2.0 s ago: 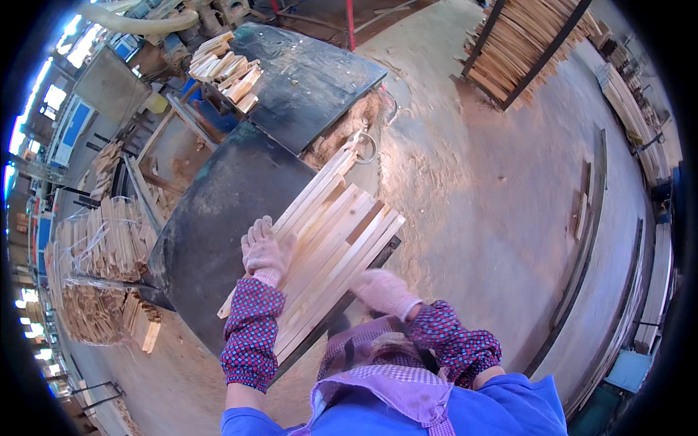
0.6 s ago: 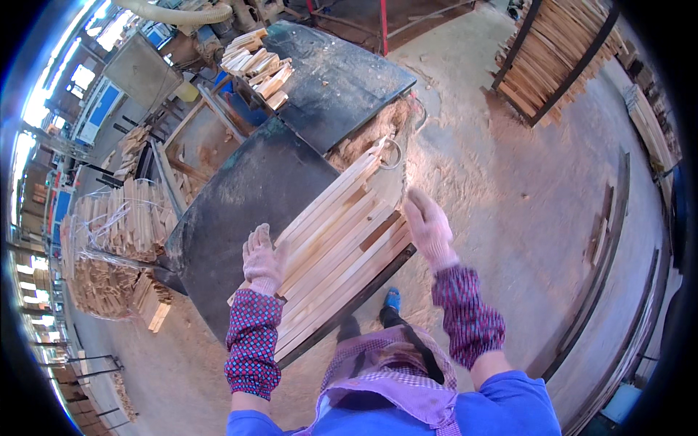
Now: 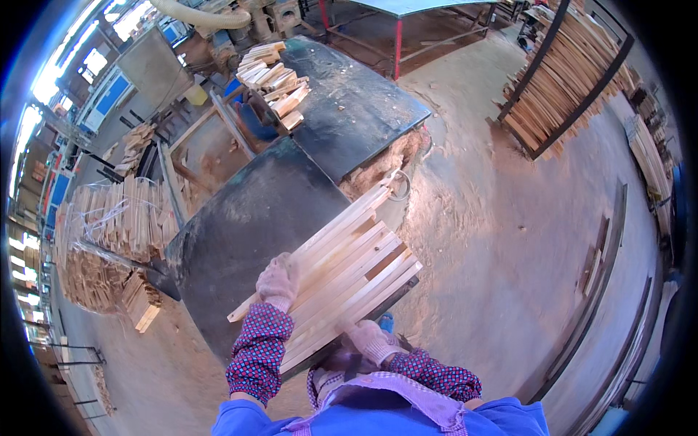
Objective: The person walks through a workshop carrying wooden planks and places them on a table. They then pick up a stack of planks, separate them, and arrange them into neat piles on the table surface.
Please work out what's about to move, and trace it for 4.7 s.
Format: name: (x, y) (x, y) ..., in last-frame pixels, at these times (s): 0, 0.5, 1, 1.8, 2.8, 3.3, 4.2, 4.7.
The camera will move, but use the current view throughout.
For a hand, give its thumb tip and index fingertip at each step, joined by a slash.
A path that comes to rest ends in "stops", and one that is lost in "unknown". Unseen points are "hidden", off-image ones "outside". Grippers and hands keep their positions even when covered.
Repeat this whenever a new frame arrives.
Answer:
bundle of wooden planks: (333, 286) (301, 236) (260, 185) (245, 159) (237, 142) (256, 172) (304, 280) (312, 273)
black sliding saw table: (256, 234) (228, 196) (205, 159) (198, 139) (190, 130) (214, 149) (265, 255) (265, 255)
left hand: (297, 263)/(284, 255) (267, 213)/(259, 211) (237, 162)/(232, 164) (226, 139)/(222, 141) (214, 124)/(212, 127) (231, 159)/(226, 160) (244, 258)/(242, 256) (261, 262)/(256, 253)
right hand: (338, 323)/(348, 340) (303, 267)/(309, 288) (260, 203)/(267, 225) (244, 171)/(250, 193) (231, 148)/(243, 169) (255, 198)/(263, 222) (294, 340)/(293, 346) (342, 337)/(341, 345)

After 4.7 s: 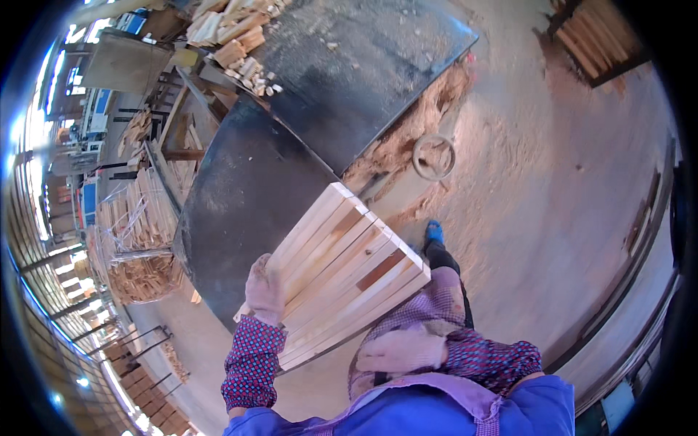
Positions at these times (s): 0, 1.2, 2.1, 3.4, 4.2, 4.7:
bundle of wooden planks: (333, 278) (356, 298) (323, 360) (318, 367) stops
long plank with knot: hidden (322, 274) (300, 285) (282, 260) (291, 260) (242, 255)
short wooden plank: hidden hidden (322, 240) (296, 222) (294, 211) hidden
left hand: (275, 270)/(268, 258) (305, 295)/(290, 281) (291, 331)/(264, 338) (286, 289)/(252, 282) (288, 282)/(269, 270) (259, 294)/(219, 303)
right hand: (366, 362)/(369, 361) (456, 31)/(457, 31) (359, 232)/(330, 201) (303, 217)/(303, 206) (330, 241)/(312, 224) (293, 221)/(262, 214)

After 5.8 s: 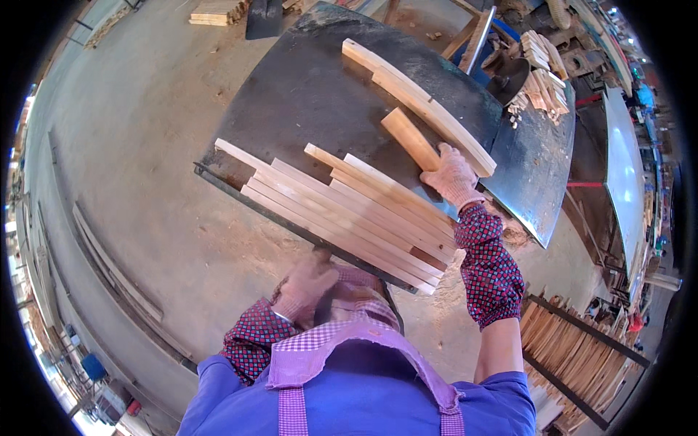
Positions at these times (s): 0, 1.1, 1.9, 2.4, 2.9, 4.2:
bundle of wooden planks: (344, 221) (358, 226) stops
short wooden plank: (414, 142) (400, 176) (400, 172) (399, 172) (407, 150) (425, 148)
pair of narrow wooden slats: (382, 187) (378, 183) (373, 177) (377, 178) (389, 158) (405, 155)
left hand: (332, 270)/(328, 256) (347, 210)/(345, 180) (340, 190)/(335, 167) (337, 186)/(325, 153) (360, 165)/(358, 125) (379, 203)/(386, 192)
right hand: (426, 173)/(440, 147) (408, 208)/(414, 178) (404, 213)/(421, 172) (406, 204)/(414, 178) (413, 188)/(424, 158) (453, 244)/(462, 232)

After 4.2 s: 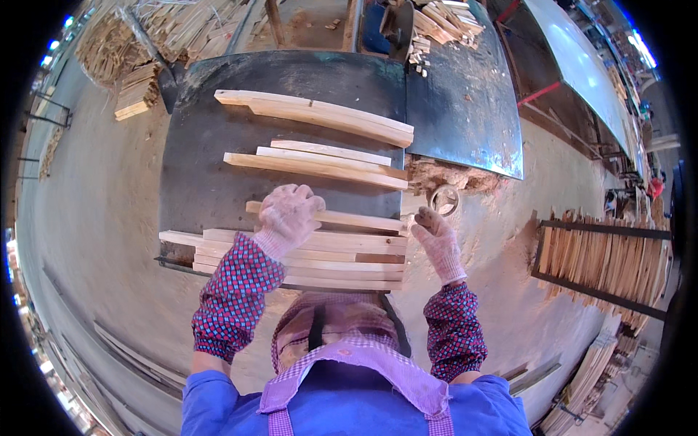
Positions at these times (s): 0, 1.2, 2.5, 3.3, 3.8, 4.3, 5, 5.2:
bundle of wooden planks: (311, 262) (311, 262) (311, 262) (298, 221) (317, 206) (309, 218) (222, 204) (217, 196)
long plank with knot: (316, 108) (316, 108) (288, 111) (287, 140) (329, 129) (326, 125) (145, 111) (148, 109)
medium wooden plank: (329, 123) (329, 123) (303, 125) (305, 151) (335, 142) (331, 141) (192, 123) (192, 119)
short wooden plank: (330, 152) (330, 152) (322, 139) (330, 162) (345, 156) (345, 156) (232, 153) (228, 148)
pair of narrow wooden slats: (318, 167) (318, 167) (303, 149) (309, 178) (331, 160) (329, 163) (151, 214) (149, 202)
left hand: (315, 223)/(317, 210) (316, 218)/(314, 207) (353, 182)/(337, 166) (314, 250)/(295, 250) (302, 225)/(272, 221) (293, 223)/(298, 212) (227, 234)/(242, 186) (220, 232)/(238, 190)
right hand: (413, 226)/(421, 208) (407, 216)/(404, 214) (345, 176)/(350, 115) (354, 197)/(349, 140) (360, 190)/(369, 137) (356, 196)/(368, 150) (288, 207)/(284, 95) (285, 205)/(282, 99)

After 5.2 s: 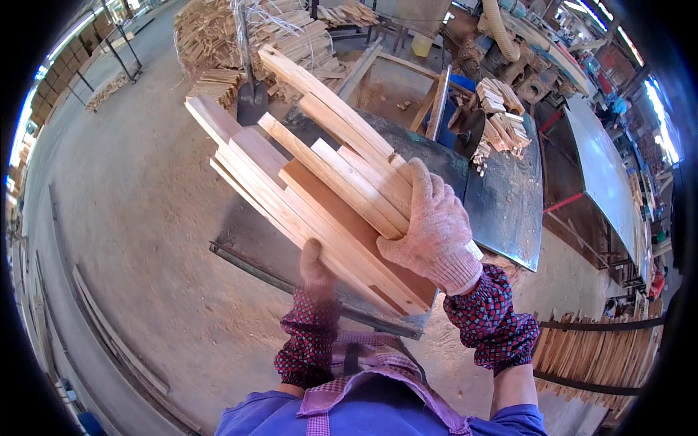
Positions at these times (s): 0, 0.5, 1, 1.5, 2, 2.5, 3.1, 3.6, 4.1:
bundle of wooden planks: (311, 213) (328, 236) (336, 241) (380, 245) stops
long plank with knot: (354, 120) (352, 179) (368, 172) (387, 181) stops
medium wooden plank: (360, 145) (355, 190) (373, 186) (387, 199) (390, 200) (383, 199) (402, 201) (407, 210) (446, 184)
short wooden plank: (371, 178) (361, 203) (376, 197) (388, 210) stops
pair of narrow wooden slats: (340, 182) (350, 203) (370, 199) (412, 214) (434, 218) stops
left hand: (312, 241)/(327, 216) (329, 245)/(311, 247) (332, 258)/(314, 274) (359, 196)/(342, 179) (355, 183)/(336, 172) (326, 150)/(314, 151) (319, 153)/(312, 142) (342, 158)/(335, 151) (377, 191)/(357, 178)
right hand: (392, 235)/(418, 162) (370, 231)/(379, 188) (388, 224)/(408, 185) (442, 253)/(443, 247) (431, 248)/(431, 244) (438, 242)/(435, 240) (461, 254)/(461, 246) (460, 258)/(464, 248) (448, 238)/(453, 229)

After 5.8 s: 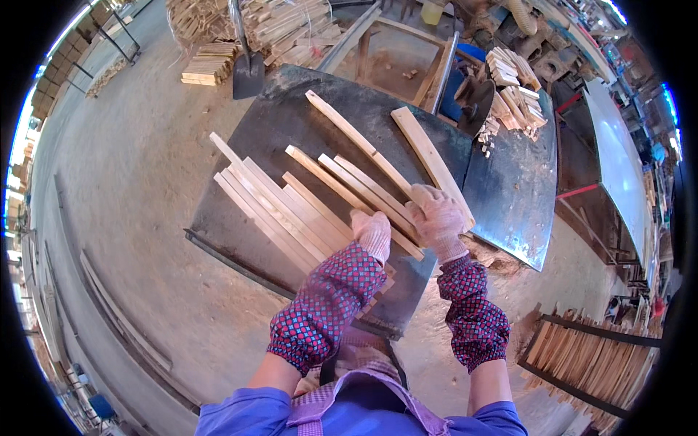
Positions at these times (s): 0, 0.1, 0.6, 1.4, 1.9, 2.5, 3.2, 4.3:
long plank with knot: (365, 147) (369, 147) (365, 161) (365, 161) (365, 161) (357, 159) (368, 181) hidden
medium wooden plank: (434, 163) (434, 163) (434, 163) (434, 163) (434, 163) (434, 163) (437, 178) outside
short wooden plank: (376, 189) (379, 189) (379, 185) (436, 163) (443, 153) (439, 164) (444, 175) outside
pair of narrow wooden slats: (354, 196) (357, 196) (353, 193) (357, 197) (357, 195) (360, 191) (373, 194) hidden
left hand: (378, 216)/(368, 217) (382, 212)/(368, 215) (388, 205)/(362, 212) (384, 205)/(360, 212) (385, 208)/(362, 211) (383, 202)/(365, 210) (407, 225)/(373, 209) (558, 336)/(563, 322)
right hand: (412, 202)/(418, 187) (402, 212)/(407, 197) (409, 203)/(415, 199) (452, 191)/(447, 187) (459, 185)/(464, 172) (404, 206)/(404, 187) (440, 205)/(454, 191) outside

